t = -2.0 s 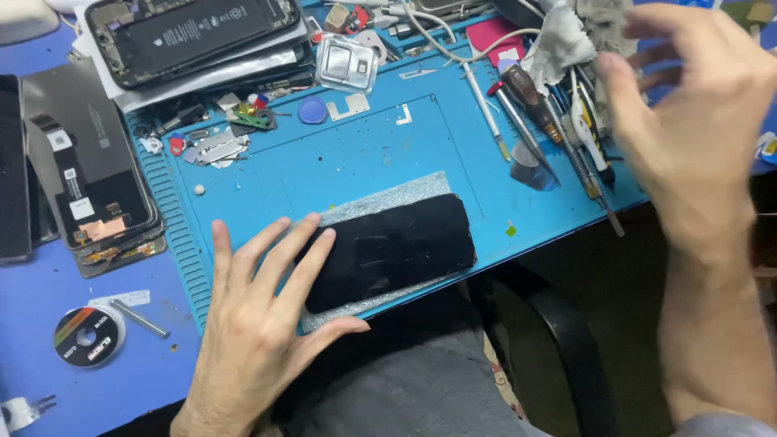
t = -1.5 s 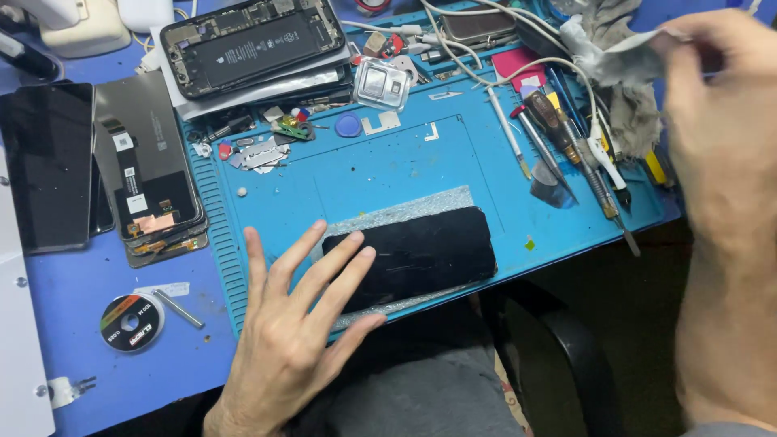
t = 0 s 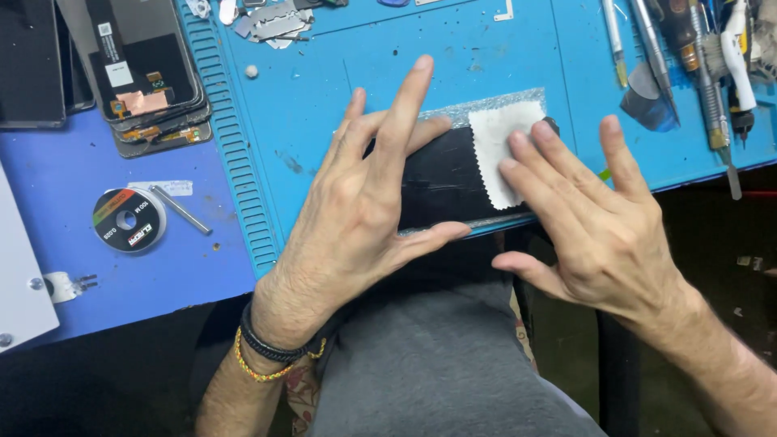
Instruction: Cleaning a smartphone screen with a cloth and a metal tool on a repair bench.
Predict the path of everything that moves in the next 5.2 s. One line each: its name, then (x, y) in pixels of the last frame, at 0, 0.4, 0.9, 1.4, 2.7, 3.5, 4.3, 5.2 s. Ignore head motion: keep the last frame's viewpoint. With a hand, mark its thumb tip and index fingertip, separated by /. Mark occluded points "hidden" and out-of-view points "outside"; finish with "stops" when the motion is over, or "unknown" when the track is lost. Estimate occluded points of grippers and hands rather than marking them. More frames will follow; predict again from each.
small white cleaning cloth: (504, 148) (482, 172) (484, 160) (529, 177) (470, 147) (520, 143) (387, 212) (419, 183)
left hand: (474, 231)/(426, 90) (480, 234)/(419, 92) (469, 247)/(419, 95) (433, 240)/(341, 102) (444, 222)/(365, 109) (449, 245)/(376, 110) (398, 255)/(310, 119) (401, 258)/(274, 121)
right hand: (488, 265)/(508, 161) (461, 303)/(476, 161) (470, 280)/(474, 138) (524, 261)/(526, 163) (464, 223)/(460, 131) (507, 224)/(510, 125) (400, 312)/(381, 205) (417, 266)/(426, 154)

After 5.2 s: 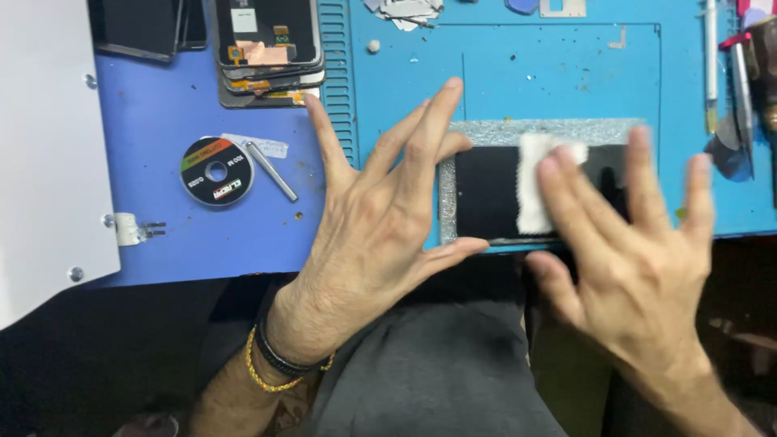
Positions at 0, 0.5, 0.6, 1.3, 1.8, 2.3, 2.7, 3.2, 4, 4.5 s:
small white cleaning cloth: (544, 182) (547, 169) (473, 180) (549, 176) (467, 214) (482, 219) (489, 180) (484, 180) (482, 189) (555, 174)
left hand: (491, 255)/(445, 92) (497, 248)/(451, 109) (485, 251)/(454, 113) (506, 260)/(437, 130) (483, 243)/(467, 103) (500, 255)/(457, 92) (492, 241)/(463, 101) (503, 246)/(456, 98) (496, 236)/(466, 112) (496, 252)/(463, 101)
right hand: (525, 264)/(544, 156) (523, 250)/(545, 150) (438, 264)/(470, 153) (559, 236)/(560, 162) (456, 285)/(457, 209) (485, 302)/(473, 216) (490, 202)/(490, 138) (478, 216)/(485, 145) (475, 221)/(481, 154) (530, 235)/(548, 148)

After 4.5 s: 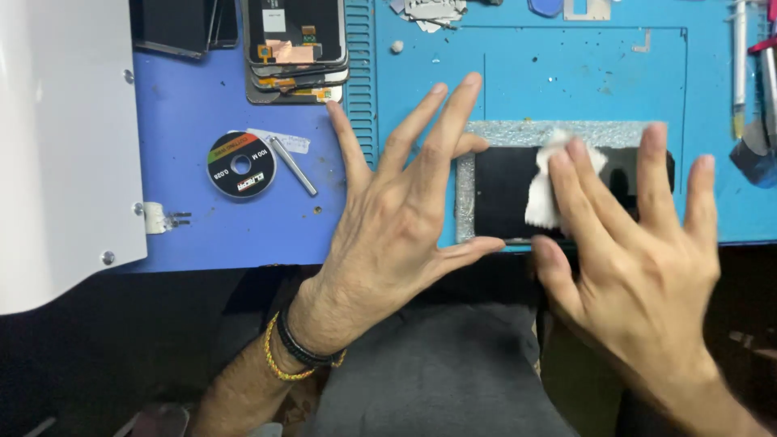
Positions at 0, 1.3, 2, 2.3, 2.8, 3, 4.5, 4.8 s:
small white cleaning cloth: (559, 180) (541, 218) (662, 207) (644, 205) (654, 202) (557, 220) (628, 229) (630, 221)
left hand: (499, 256)/(467, 105) (494, 246)/(486, 116) (484, 241)/(482, 126) (491, 246)/(481, 126) (491, 242)/(477, 122) (493, 239)/(479, 121) (576, 247)/(590, 117) (570, 249)/(578, 120)
right hand: (532, 240)/(552, 153) (519, 316)/(539, 215) (614, 259)/(661, 186) (587, 262)/(634, 179) (570, 283)/(620, 191) (511, 310)/(555, 220) (574, 310)/(615, 210) (577, 298)/(617, 200)

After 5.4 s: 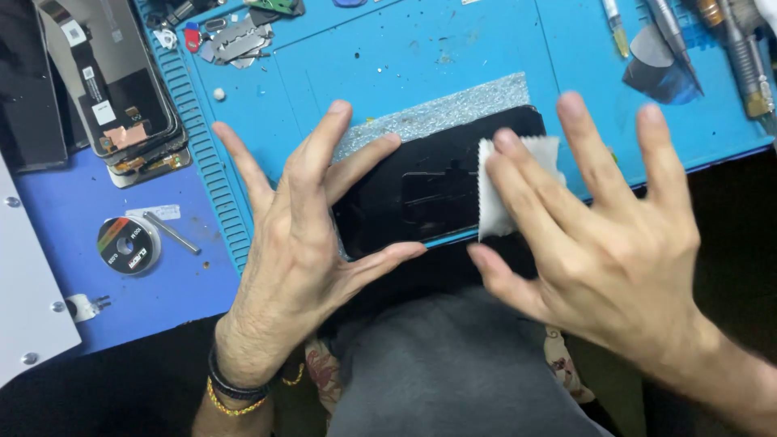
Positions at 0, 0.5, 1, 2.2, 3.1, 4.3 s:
small white cleaning cloth: (512, 182) (516, 190) (494, 205) (438, 200) (487, 196) (483, 147)
left hand: (429, 246)/(339, 127) (434, 249)/(336, 129) (435, 251)/(337, 125) (436, 254)/(346, 125) (440, 255)/(331, 121) (403, 259)/(278, 146)
right hand: (464, 250)/(495, 151) (475, 246)/(487, 175) (456, 263)/(469, 172) (385, 301)/(412, 173) (454, 300)/(469, 172) (463, 230)/(473, 118)

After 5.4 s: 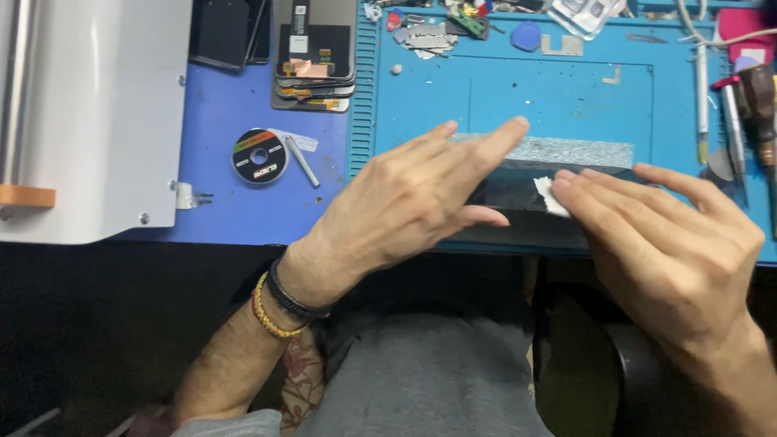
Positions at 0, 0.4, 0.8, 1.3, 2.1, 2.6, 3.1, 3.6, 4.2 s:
small white cleaning cloth: (552, 195) (730, 152) (699, 173) (685, 175) (521, 144) (631, 167) (616, 161) (499, 161) (663, 171)
notched phone screen with blue tape on its back: (540, 194) (656, 152) (632, 163) (622, 158) (482, 153) (583, 170) (568, 161) (502, 112) (558, 116)
punch-hole phone screen with copper patch on its back: (316, 24) (316, 24) (316, 24) (316, 24) (316, 24) (316, 24) outside (440, 90) (582, 176)
left hand: (512, 230)/(518, 129) (491, 213)/(507, 162) (494, 210)/(510, 162) (492, 209)/(507, 164) (312, 39)/outside (350, 30)/outside (334, 19)/outside (460, 197)/(414, 74) (339, 54)/(284, 20)
right hand: (597, 208)/(557, 190) (736, 142)/(698, 143) (711, 163)/(674, 157) (695, 168)/(669, 153) (530, 134)/(502, 116) (641, 157)/(618, 142) (625, 153)/(606, 133) (510, 152)/(494, 114) (631, 158)/(612, 156)

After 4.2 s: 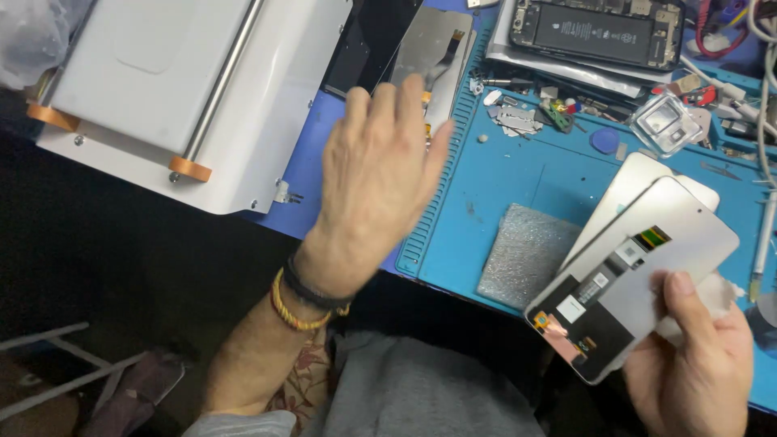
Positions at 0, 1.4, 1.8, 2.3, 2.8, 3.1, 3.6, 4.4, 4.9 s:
small white cleaning cloth: (710, 301) hidden hidden (479, 82) (470, 53) (459, 67) (570, 140) outside (768, 419)
notched phone screen with blue tape on its back: (622, 218) (752, 287) (752, 253) hidden hidden hidden hidden hidden hidden
punch-hole phone screen with copper patch on its back: (631, 279) (747, 342) (743, 329) (422, 100) (420, 76) (416, 67) (417, 77) (449, 79) (449, 79)
silver-backed phone screen with curved black flex cable: (430, 70) (573, 252) (571, 283) (571, 283) (571, 283) (571, 283) (571, 283) (584, 281) (580, 282)
left hand: (450, 125)/(416, 90) (511, 340)/(530, 243) (539, 388)/(566, 258) (333, 163)/(335, 117) (380, 145)/(404, 96) (376, 140)/(410, 91) (389, 127)/(408, 94) (598, 335)/(621, 254) (591, 318)/(653, 245)
right hand: (682, 279)/(664, 271) (759, 315)/(731, 317) (748, 301)/(720, 300) (438, 84)/(436, 84) (430, 56)/(421, 59) (437, 51)/(412, 63) (590, 122)/(548, 86) outside outside/(759, 366)

